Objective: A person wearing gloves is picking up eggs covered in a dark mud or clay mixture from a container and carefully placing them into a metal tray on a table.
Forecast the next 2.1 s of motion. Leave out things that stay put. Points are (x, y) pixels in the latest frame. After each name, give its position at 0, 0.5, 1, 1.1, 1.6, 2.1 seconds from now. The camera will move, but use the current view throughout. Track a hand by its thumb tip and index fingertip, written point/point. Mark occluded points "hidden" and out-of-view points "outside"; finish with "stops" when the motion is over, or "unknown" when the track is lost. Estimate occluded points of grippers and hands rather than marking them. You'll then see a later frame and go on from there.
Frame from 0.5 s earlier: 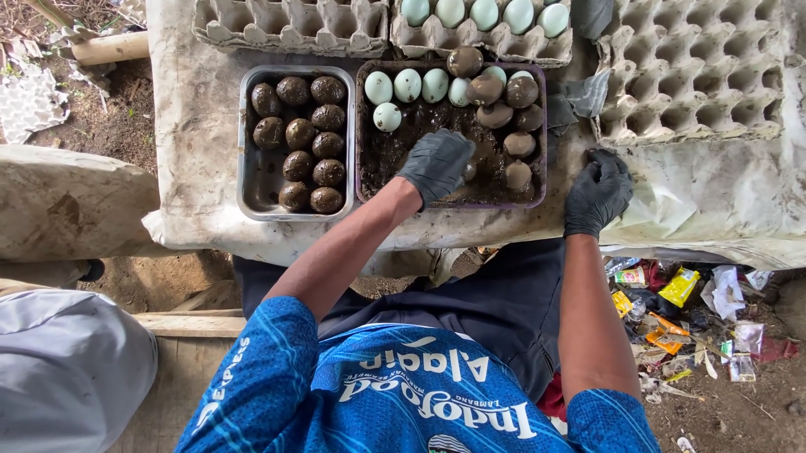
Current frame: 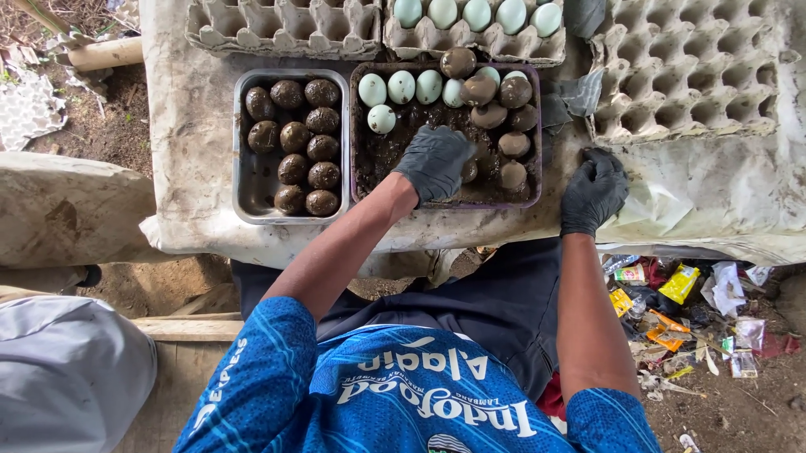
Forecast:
mud-coated egg: (469, 170) (474, 171) (432, 175) (434, 176) (424, 180) (450, 171)
left hand: (461, 176)/(462, 159) (477, 181)/(485, 162) (434, 190)/(430, 168) (442, 174)/(433, 162) (431, 179)/(417, 155) (450, 182)/(449, 152)

